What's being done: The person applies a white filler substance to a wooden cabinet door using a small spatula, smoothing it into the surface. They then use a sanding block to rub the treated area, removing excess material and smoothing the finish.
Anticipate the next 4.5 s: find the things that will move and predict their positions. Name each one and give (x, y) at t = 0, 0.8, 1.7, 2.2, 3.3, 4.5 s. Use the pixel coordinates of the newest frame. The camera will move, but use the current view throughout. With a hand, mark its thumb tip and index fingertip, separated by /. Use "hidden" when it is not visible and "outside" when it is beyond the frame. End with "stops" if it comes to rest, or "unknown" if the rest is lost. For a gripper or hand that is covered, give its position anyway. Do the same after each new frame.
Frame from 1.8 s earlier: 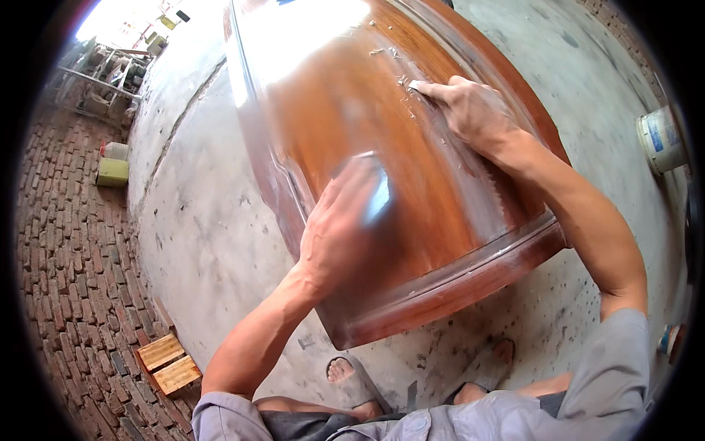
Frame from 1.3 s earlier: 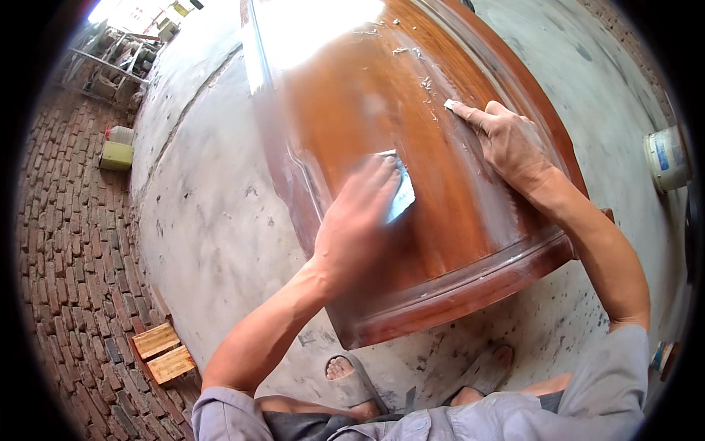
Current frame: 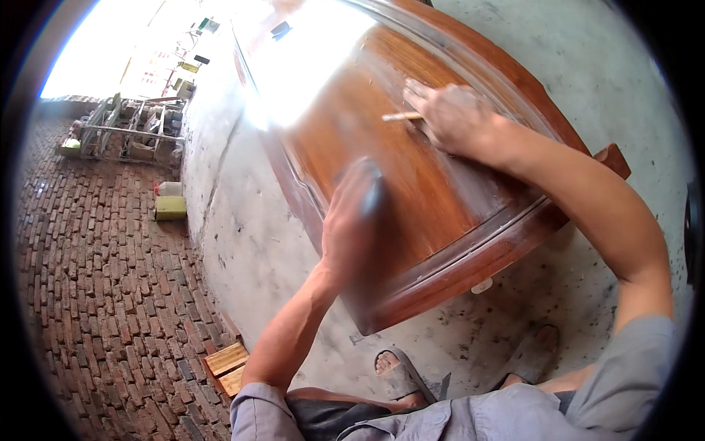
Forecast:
small wooden-handled spatula: (394, 117) (437, 133) (441, 244) (452, 239) (442, 242) (448, 244)
folded blue and grey sandpaper: (371, 190) (362, 191) (303, 179) stops
left hand: (367, 198)/(373, 173) (359, 196)/(365, 173) (316, 196)/(309, 177) (308, 192)/(310, 181) (314, 198)/(314, 184) (308, 189)/(312, 185)
right hand: (430, 116)/(416, 94) (475, 137)/(454, 121) (486, 247)/(445, 242) (490, 249)/(453, 239) (484, 252)/(443, 240) (486, 256)/(446, 243)

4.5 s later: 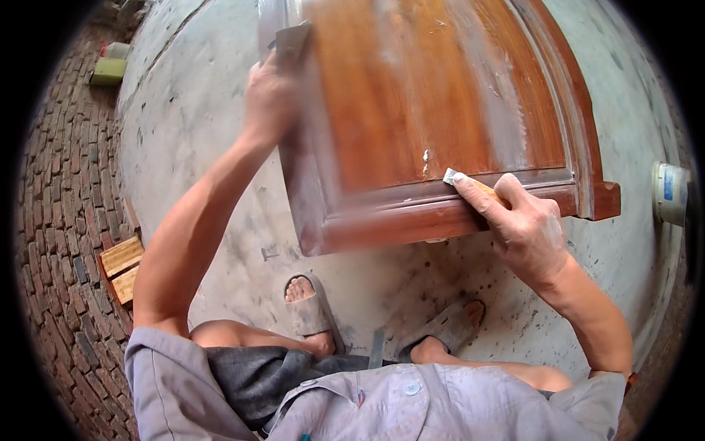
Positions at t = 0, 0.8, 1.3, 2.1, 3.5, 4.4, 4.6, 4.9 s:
small wooden-handled spatula: (452, 176) (430, 175) (431, 174) (454, 178) (441, 163) (435, 133) (437, 130) (441, 161)
right hand: (484, 207)/(453, 174) (479, 207)/(441, 173) (481, 209)/(445, 173) (488, 208)/(458, 177) (483, 204)/(451, 170) (473, 165)/(443, 134) (474, 167)/(444, 135) (479, 201)/(451, 164)

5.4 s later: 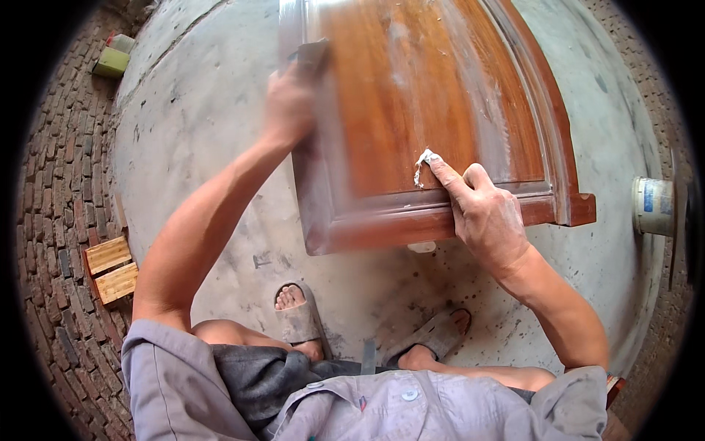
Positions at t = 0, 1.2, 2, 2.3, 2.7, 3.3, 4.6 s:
small wooden-handled spatula: (431, 158) (440, 162) (435, 156) (436, 147) (433, 155) (426, 138) (424, 105)
folded blue and grey sandpaper: (312, 56) (294, 20) (289, 18) (290, 19) (289, 17) (292, 18) (295, 19)
left hand: (317, 61)/(315, 57) (301, 25)/(304, 36) (295, 25)/(298, 26) (295, 25)/(302, 26) (293, 26)/(300, 25) (296, 26)/(302, 24) (300, 25)/(304, 25)
right hand: (463, 196)/(437, 157) (458, 198)/(445, 162) (454, 203)/(442, 166) (454, 191)/(440, 153) (453, 196)/(441, 158) (447, 184)/(435, 145) (441, 145)/(430, 111)

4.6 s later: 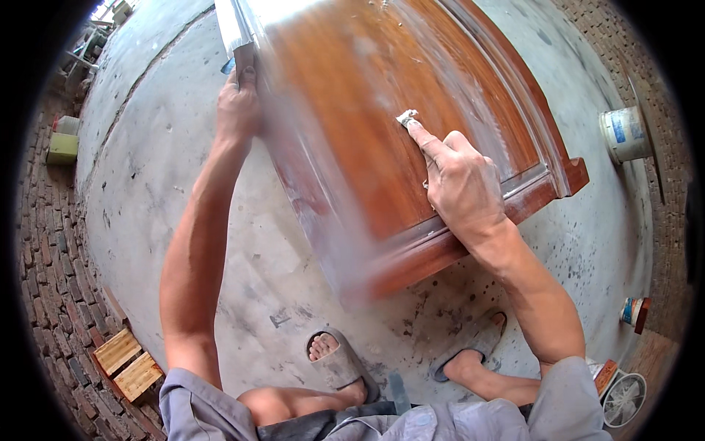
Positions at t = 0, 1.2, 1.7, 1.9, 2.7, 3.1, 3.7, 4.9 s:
small wooden-handled spatula: (410, 122) (429, 157) (415, 122) (414, 130) (409, 110) (409, 115) (398, 90) (421, 135)
right hand: (438, 159)/(418, 127) (453, 190)/(437, 161) (440, 156)/(422, 126) (442, 163)/(422, 132) (440, 143)/(418, 118) (440, 142)/(419, 119) (425, 116)/(406, 92) (447, 164)/(429, 136)

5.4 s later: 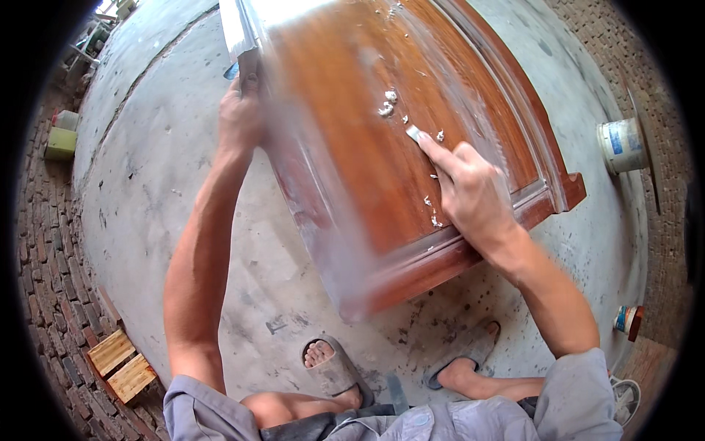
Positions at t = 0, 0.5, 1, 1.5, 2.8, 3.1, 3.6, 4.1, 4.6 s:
small wooden-handled spatula: (414, 133) (408, 109) (406, 114) (394, 83) (405, 93) (394, 68) (465, 194) (470, 196) (378, 142)
folded blue and grey sandpaper: (246, 64) (255, 62) (247, 64) (253, 61) (251, 64) (252, 61) (239, 56) (236, 50) (240, 62)
left hand: (254, 70)/(256, 67) (263, 65)/(263, 64) (257, 64)/(258, 67) (261, 66)/(262, 64) (260, 62)/(262, 63) (258, 64)/(265, 66) (249, 71)/(241, 70) (244, 67)/(244, 70) (253, 63)/(245, 74)
right hand: (448, 171)/(427, 143) (435, 140)/(416, 115) (429, 139)/(412, 116) (417, 109)/(400, 88) (435, 118)/(413, 94) (418, 90)/(399, 68) (499, 214)/(475, 195) (501, 228)/(477, 204) (417, 156)/(398, 128)

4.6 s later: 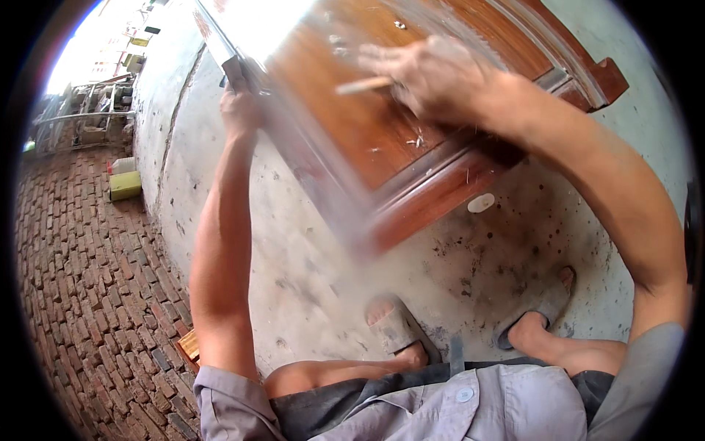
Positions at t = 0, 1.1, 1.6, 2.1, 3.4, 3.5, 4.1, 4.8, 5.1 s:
small wooden-handled spatula: (355, 87) (449, 131) (451, 117) (437, 119) outside outside (538, 1) stops
folded blue and grey sandpaper: (232, 73) (259, 57) (261, 62) (260, 62) (426, 172) (423, 169) (423, 146) (353, 45) (349, 36)
left hand: (239, 70)/(245, 78) (248, 74)/(248, 51) (251, 75)/(246, 48) (255, 74)/(248, 47) (391, 167)/(422, 129) (389, 166)/(420, 127) (404, 157)/(421, 111) (352, 67)/(360, 34) (345, 60)/(348, 38)
right hand: (399, 85)/(373, 67) (497, 135)/(447, 125) (507, 119)/(453, 109) (491, 114)/(440, 106) outside/(543, 3) stops

